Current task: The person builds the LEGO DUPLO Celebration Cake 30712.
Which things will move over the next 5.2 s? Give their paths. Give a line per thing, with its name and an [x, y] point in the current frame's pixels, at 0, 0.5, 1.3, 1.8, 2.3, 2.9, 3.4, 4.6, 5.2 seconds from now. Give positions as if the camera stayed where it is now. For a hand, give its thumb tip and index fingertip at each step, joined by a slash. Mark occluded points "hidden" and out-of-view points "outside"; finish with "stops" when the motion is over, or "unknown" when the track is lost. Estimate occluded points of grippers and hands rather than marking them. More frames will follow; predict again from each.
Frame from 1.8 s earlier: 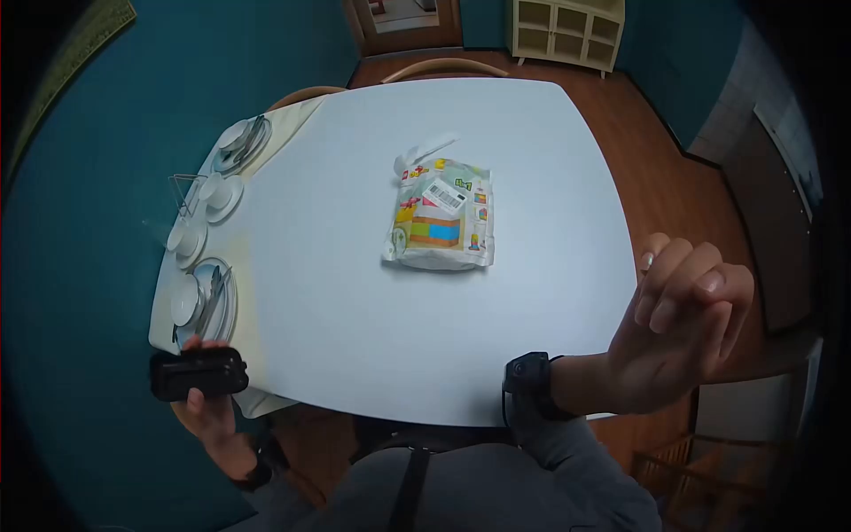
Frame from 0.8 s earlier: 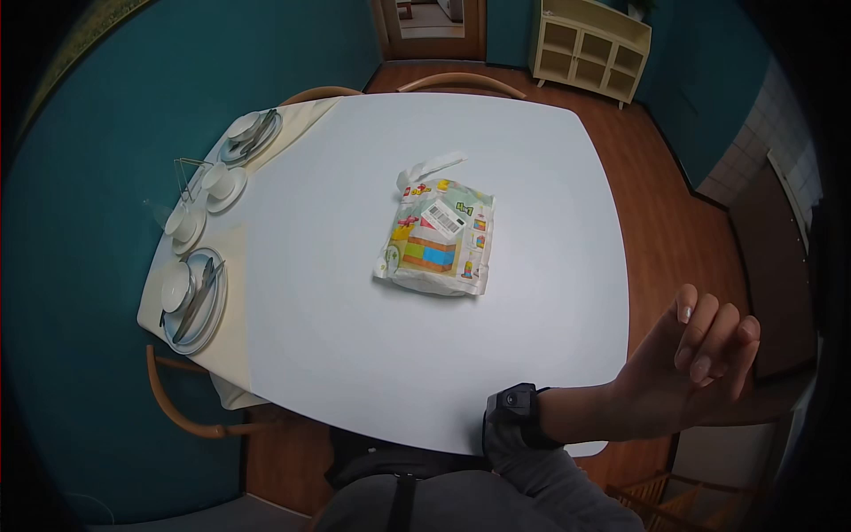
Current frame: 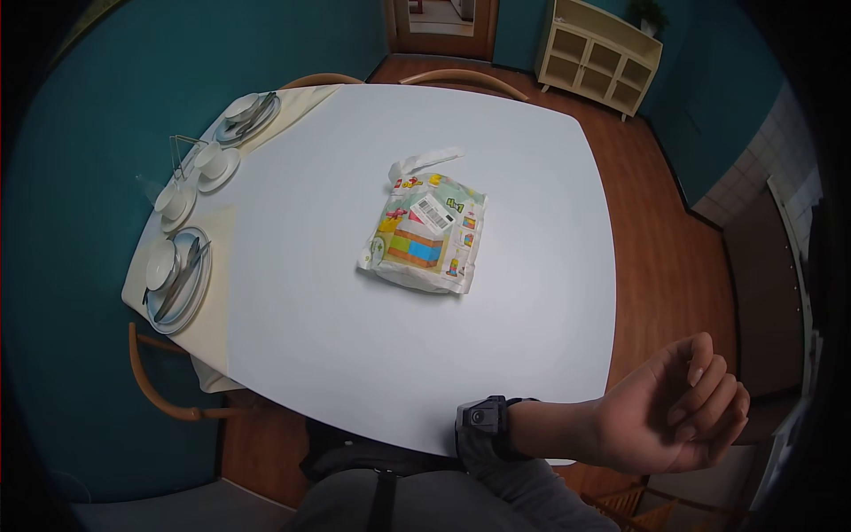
left hand: [713, 381]/[721, 397] [722, 409]/[686, 435] [709, 385]/[672, 411] [714, 421]/[704, 428] [717, 428]/[680, 446] [713, 418]/[678, 431] [719, 401]/[684, 419] [312, 492]/[315, 497] [310, 486]/[316, 488]
right hand: [736, 414]/[728, 420] [734, 425]/[725, 432] [738, 437]/[732, 435] [735, 425]/[731, 428] [737, 419]/[725, 431] [737, 404]/[708, 427] [737, 391]/[708, 418] [739, 397]/[727, 408] [734, 379]/[711, 391]

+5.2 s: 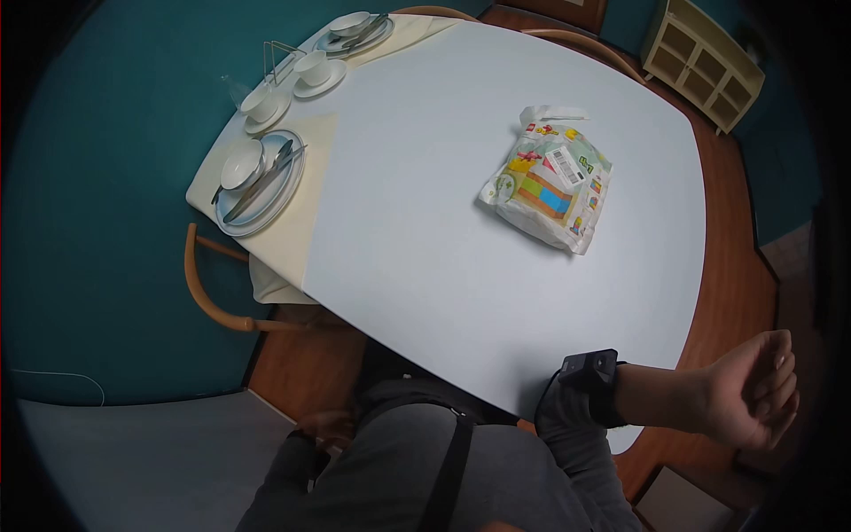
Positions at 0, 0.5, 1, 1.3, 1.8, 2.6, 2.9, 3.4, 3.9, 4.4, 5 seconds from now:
printed LEGO DUPLO bag: [548, 186] [548, 186] [548, 186] [548, 186] [557, 183] [546, 180] [542, 183] [538, 191] [541, 201] [536, 197] [489, 119]
left hand: [353, 416]/[357, 419] [354, 417]/[357, 419] [316, 340]/[329, 317] [472, 210]/[478, 143] [502, 219]/[506, 169] [479, 201]/[495, 167] [472, 182]/[489, 158] [474, 170]/[483, 155] [473, 150]/[480, 145] [443, 134]/[450, 130] [372, 80]/[394, 62]

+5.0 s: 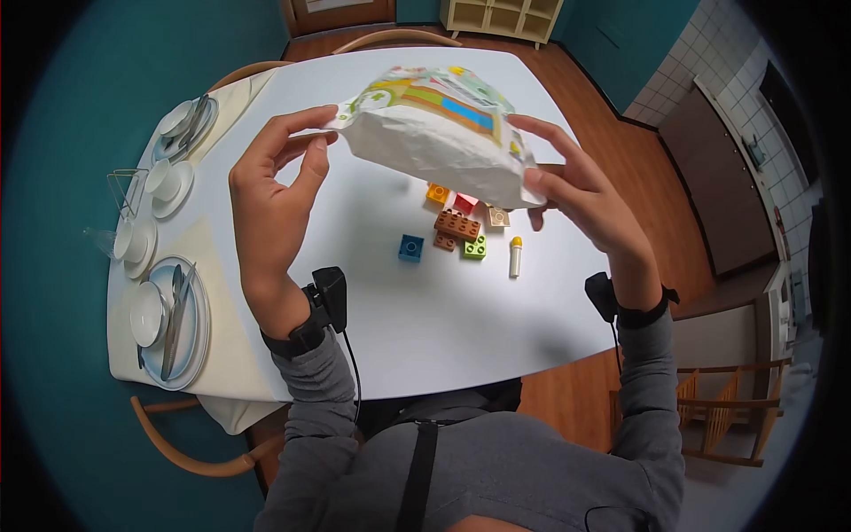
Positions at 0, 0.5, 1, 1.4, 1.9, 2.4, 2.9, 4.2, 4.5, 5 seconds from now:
printed LEGO DUPLO bag: [436, 130] [339, 168] stops
folding instruction leaflet: hidden [461, 170] [474, 170] [493, 149] [462, 179] [488, 154] [474, 146] [487, 165] [490, 169] [493, 171]
left hand: [319, 135]/[332, 111] [293, 194]/[273, 184] [410, 201]/[403, 179] [439, 222]/[416, 213] [469, 229]/[441, 99] [471, 246]/[456, 168] [475, 226]/[461, 151] [496, 196]/[477, 142] [489, 178]/[470, 153] [465, 172]/[461, 123]
right hand: [526, 166]/[507, 120] [441, 178]/[437, 140] [467, 192]/[477, 149] [488, 165]/[506, 113] [476, 225]/[487, 112] [500, 217]/[521, 93] [481, 199]/[509, 97] [543, 129]/[511, 110] [551, 126]/[517, 105] [558, 151]/[545, 134]

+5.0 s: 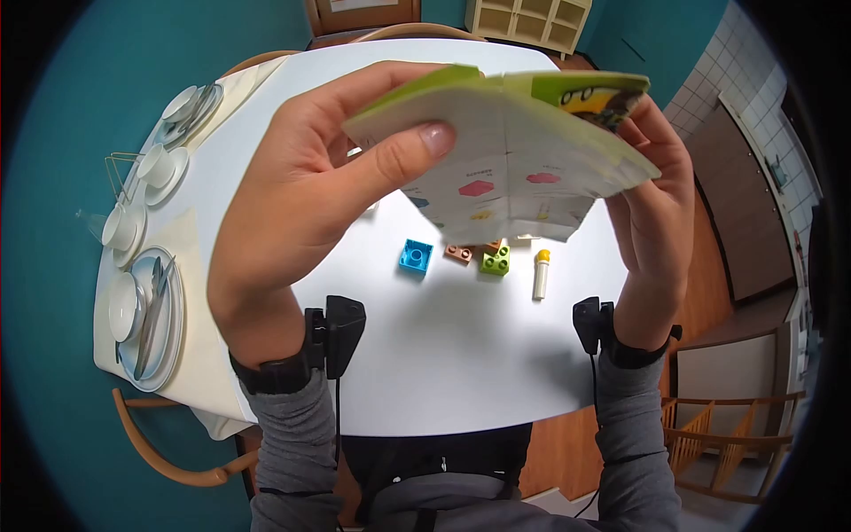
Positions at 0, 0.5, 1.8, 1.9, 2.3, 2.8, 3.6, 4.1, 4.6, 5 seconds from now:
folding instruction leaflet: [503, 149] [510, 313] [521, 350] [523, 352] [522, 348] [513, 351] [529, 352] [493, 357] [482, 361] [477, 355]
left hand: [456, 149]/[457, 83] [418, 232]/[423, 122] [521, 416]/[511, 360] [524, 419]/[512, 363] [509, 407]/[512, 386] [459, 400]/[420, 344] [472, 426]/[491, 393] [484, 465]/[408, 370] [455, 417]/[447, 374] [430, 412]/[439, 378]
right hand: [608, 129]/[587, 104] [555, 341]/[554, 329] [584, 363]/[592, 332] [578, 365]/[589, 333] [568, 368]/[581, 338] [564, 368]/[582, 336] [647, 349]/[655, 330] [484, 447]/[501, 391] [495, 441]/[518, 396] [492, 436]/[493, 413]

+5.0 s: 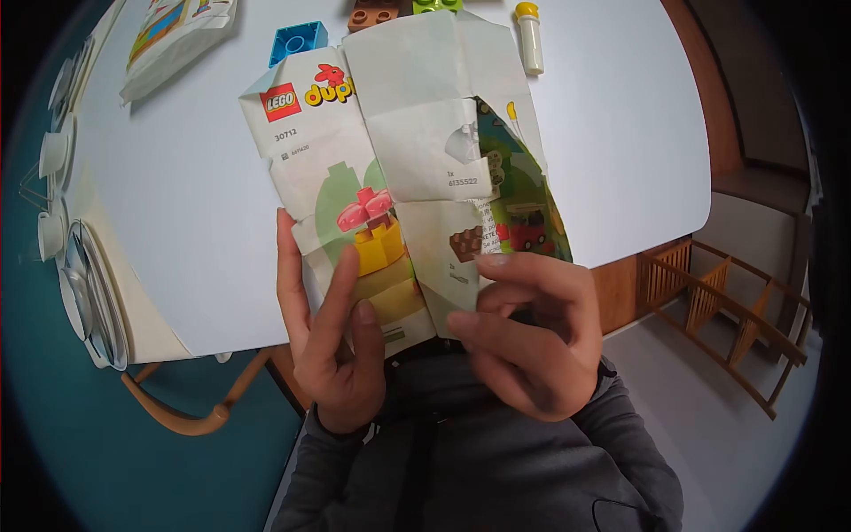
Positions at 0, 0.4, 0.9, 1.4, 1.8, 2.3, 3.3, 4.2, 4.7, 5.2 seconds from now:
folding instruction leaflet: [406, 186] [478, 196] [487, 180] [480, 180] [474, 202] [438, 256] [435, 241] [453, 253] [452, 226] [458, 220]
left hand: [355, 299]/[349, 242] [367, 302]/[371, 230] [401, 295]/[390, 227] [430, 310]/[452, 256] [424, 330]/[448, 314] [407, 392]/[412, 399] [376, 339]/[383, 347] [382, 356]/[378, 366] [375, 347]/[374, 351] [362, 337]/[359, 344]
right hand: [460, 333]/[446, 305] [584, 313]/[689, 307] [662, 238]/[701, 216] [602, 254]/[626, 207] [592, 247]/[606, 211] [541, 284]/[548, 245] [630, 233]/[643, 155] [607, 201]/[634, 134] [613, 194]/[615, 177] [623, 149]/[638, 146]

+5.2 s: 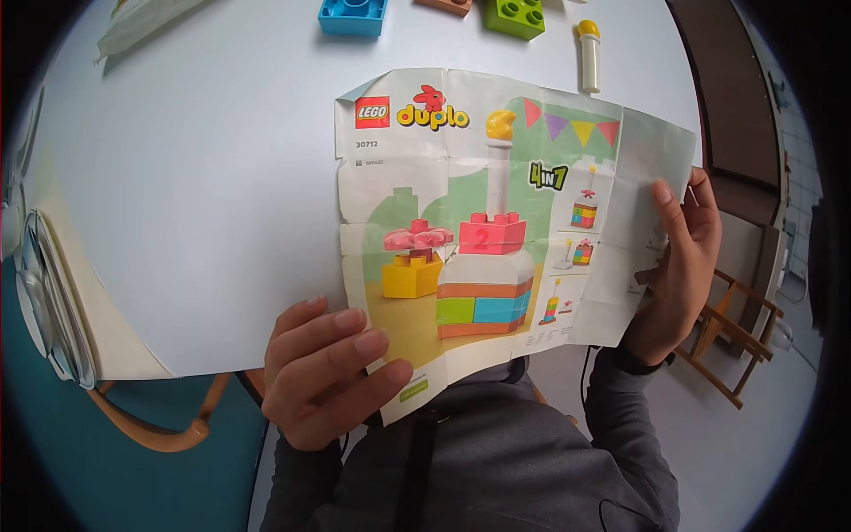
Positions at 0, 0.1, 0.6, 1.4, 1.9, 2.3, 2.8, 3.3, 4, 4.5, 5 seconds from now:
printed LEGO DUPLO bag: [146, 19] [146, 19] [146, 19] [146, 19] [146, 19] [146, 19] outside outside stops
folding instruction leaflet: [505, 226] [502, 226] [564, 224] hidden outside outside hidden outside outside outside outside
blue square brick: [352, 15] [352, 15] [352, 15] [352, 15] [352, 15] [352, 15] [352, 15] [352, 15] [352, 15] [352, 15] [339, 29]
brown rectangular plate: hidden hidden outside outside outside outside outside outside outside [441, 16] [412, 80]
brown rectangular plate: [445, 5] [445, 5] [445, 5] [445, 5] [445, 5] [445, 5] [445, 5] [445, 5] [445, 5] [449, 31] [497, 43]
left hand: [402, 354]/[413, 366] [396, 355]/[406, 364] [356, 337]/[385, 337] [347, 319]/[370, 312] [374, 313]/[383, 298] [376, 276]/[381, 264] [389, 316]/[391, 303] [376, 315]/[386, 299] [364, 296]/[385, 283] [365, 372]/[397, 333] [354, 76]/outside
right hand: [658, 175]/[662, 171] [655, 178]/[655, 165] [691, 246]/[698, 192] unknown

